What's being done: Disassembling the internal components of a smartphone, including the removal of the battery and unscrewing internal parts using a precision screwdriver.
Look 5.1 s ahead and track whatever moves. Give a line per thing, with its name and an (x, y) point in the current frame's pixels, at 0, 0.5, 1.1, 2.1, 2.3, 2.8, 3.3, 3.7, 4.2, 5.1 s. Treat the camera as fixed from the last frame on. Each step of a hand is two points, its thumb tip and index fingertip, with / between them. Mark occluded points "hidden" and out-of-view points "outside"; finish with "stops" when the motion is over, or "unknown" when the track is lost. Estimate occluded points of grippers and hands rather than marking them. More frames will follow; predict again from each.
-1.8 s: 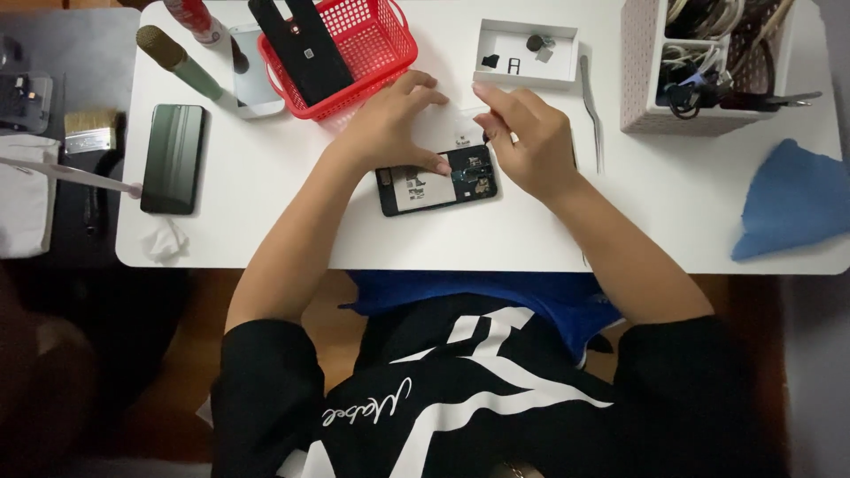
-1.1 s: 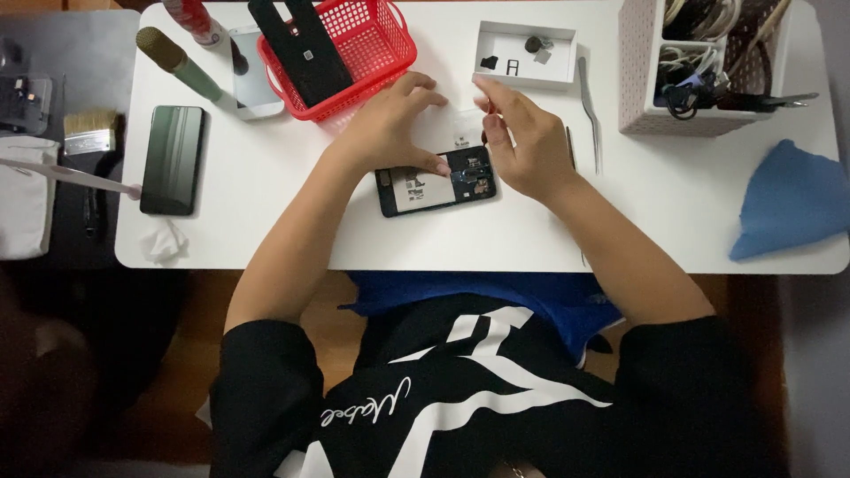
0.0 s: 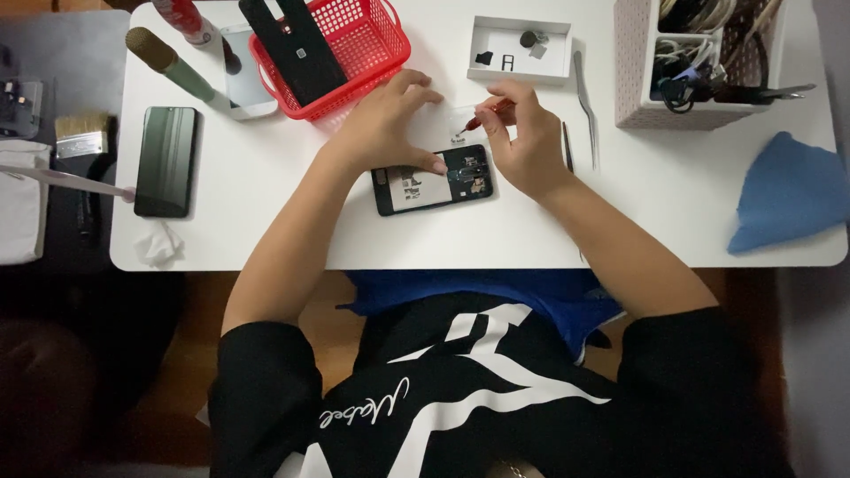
red precision screwdriver: (489, 114) (483, 117) (480, 121) (494, 108) (497, 106) (499, 105) (482, 120) (473, 125) (483, 119) (482, 123)
right hand: (483, 111)/(492, 93) (476, 114)/(486, 97) (471, 120)/(479, 104) (491, 99)/(503, 84) (495, 97)/(506, 83) (500, 94)/(512, 81) (483, 114)/(484, 106) (477, 118)/(476, 111) (487, 116)/(488, 100) (482, 108)/(490, 93)

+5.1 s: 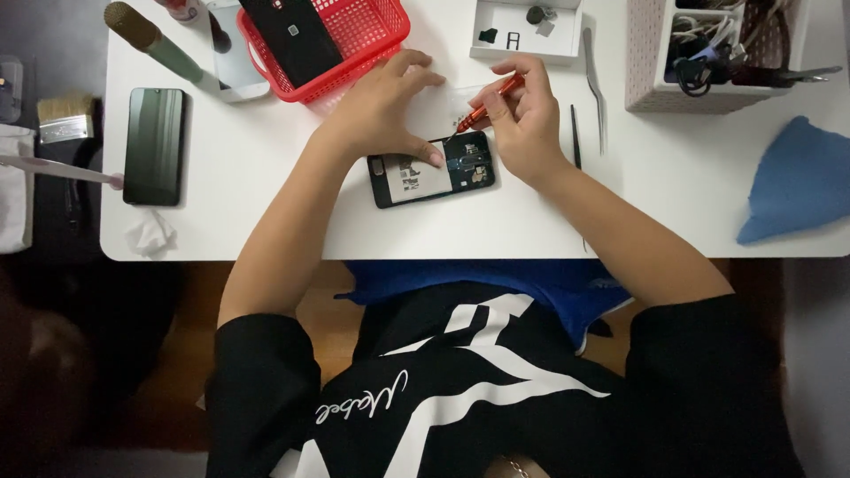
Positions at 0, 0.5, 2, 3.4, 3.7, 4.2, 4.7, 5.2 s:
red precision screwdriver: (486, 106) (487, 107) (487, 106) (509, 90) stops
left hand: (442, 166)/(441, 79) (440, 168)/(441, 82) (443, 166)/(442, 80) (465, 132)/(460, 127) (463, 134)/(457, 128) (462, 135)/(457, 128) (457, 144)/(457, 113) (429, 177)/(419, 141)
right hand: (486, 91)/(495, 74) (484, 92)/(493, 75) (487, 90)/(499, 79) (517, 71)/(527, 64) (519, 70)/(530, 62) (515, 71)/(527, 64) (511, 75)/(524, 66) (513, 79)/(529, 52)

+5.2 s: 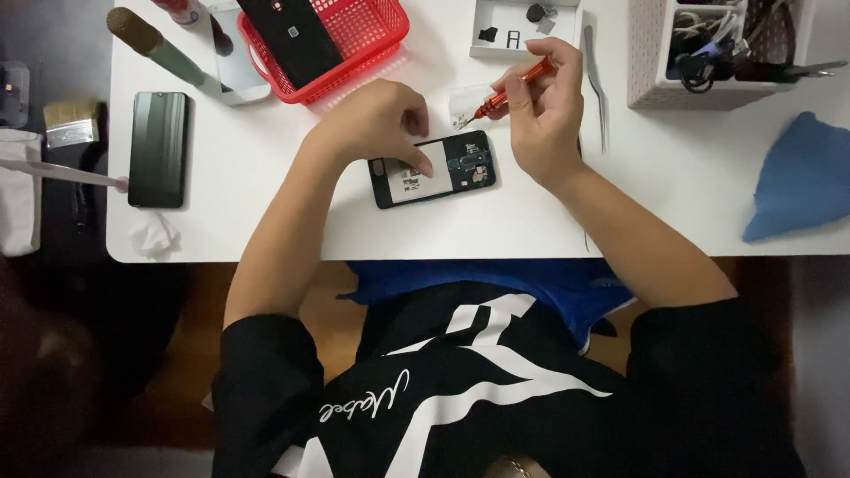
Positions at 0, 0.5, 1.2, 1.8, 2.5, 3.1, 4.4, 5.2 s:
opened black smartphone: (433, 170) (447, 169) stops
red precision screwdriver: (509, 93) (496, 108) (482, 118) (475, 122) (466, 130) (465, 129) (467, 124) (474, 119)
left hand: (430, 176)/(419, 140) (442, 176)/(431, 143) (448, 176)/(436, 143) stops
right hand: (512, 77)/(528, 49) (499, 95)/(506, 68) (484, 107)/(481, 81) (481, 110)/(471, 73) (464, 119)/(450, 82) (461, 126)/(450, 91) (463, 122)/(454, 84) (473, 117)/(460, 69)

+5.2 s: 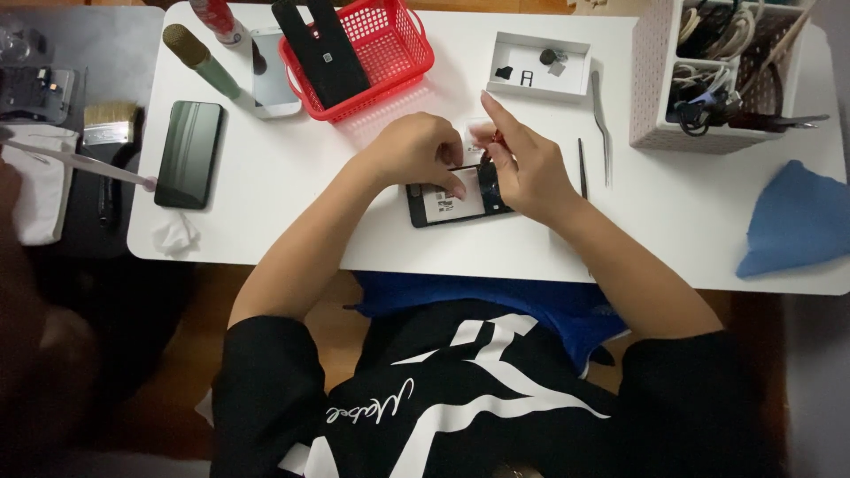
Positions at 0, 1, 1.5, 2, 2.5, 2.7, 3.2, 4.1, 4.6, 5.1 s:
red precision screwdriver: (493, 143) (495, 141) (495, 146) (491, 151) (492, 148) (491, 145) (490, 150) (488, 154) (501, 134) (507, 129)
right hand: (492, 142)/(484, 98) (489, 144)/(479, 101) (482, 149)/(478, 108) (483, 150)/(477, 110) (483, 150)/(478, 111) (486, 148)/(476, 108) (482, 149)/(476, 113) (486, 149)/(477, 112) (493, 147)/(496, 93) (495, 133)/(512, 116)

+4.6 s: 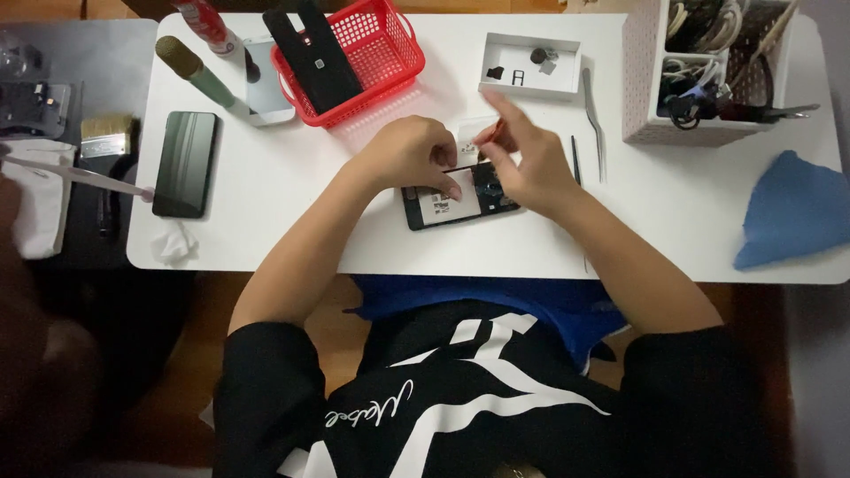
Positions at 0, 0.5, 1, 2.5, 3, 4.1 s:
opened black smartphone: (461, 194) (463, 195) (462, 195) (461, 195) (462, 195) (468, 211)
red precision screwdriver: (493, 135) (499, 130) (495, 134) (503, 126) (504, 126) (526, 115)
left hand: (457, 200)/(451, 167) (459, 201)/(453, 166) (458, 201)/(454, 166) (459, 201)/(447, 169) (459, 201)/(447, 169) (465, 215)/(479, 188)
right hand: (486, 148)/(486, 94) (488, 135)/(503, 116) (483, 138)/(496, 123) (497, 127)/(508, 112) (499, 125)/(512, 110) (517, 112)/(540, 94)

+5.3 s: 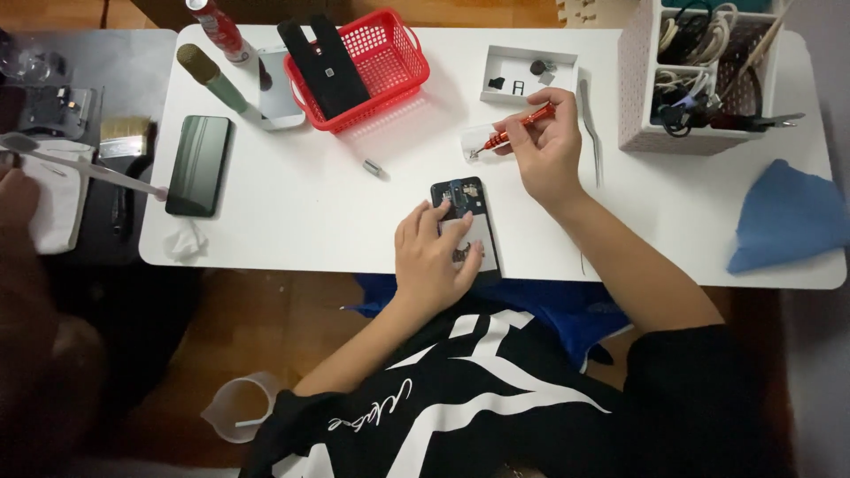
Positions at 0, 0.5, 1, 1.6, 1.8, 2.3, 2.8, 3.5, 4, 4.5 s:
opened black smartphone: (466, 232) (454, 213) (457, 209) (460, 214) (461, 214) (461, 213) (461, 214) (461, 214) (464, 220) (465, 222)
red precision screwdriver: (515, 129) (514, 130) (506, 132) (508, 133) (508, 133) (506, 132) (507, 133) (482, 145) (481, 153) (482, 155)
left hand: (476, 244)/(469, 219) (477, 235)/(453, 195) (493, 257)/(456, 192) (495, 262)/(459, 200) (495, 262)/(459, 200) (496, 262)/(460, 200) (496, 262)/(460, 200) (496, 263)/(462, 204) (494, 276)/(470, 216) (496, 276)/(472, 216)
right hand: (508, 122)/(528, 102) (510, 120)/(526, 104) (501, 122)/(523, 113) (506, 121)/(521, 114) (506, 122)/(521, 115) (505, 123)/(518, 115) (505, 123)/(518, 115) (490, 141)/(490, 100) (476, 153)/(473, 114) (471, 151)/(471, 112)

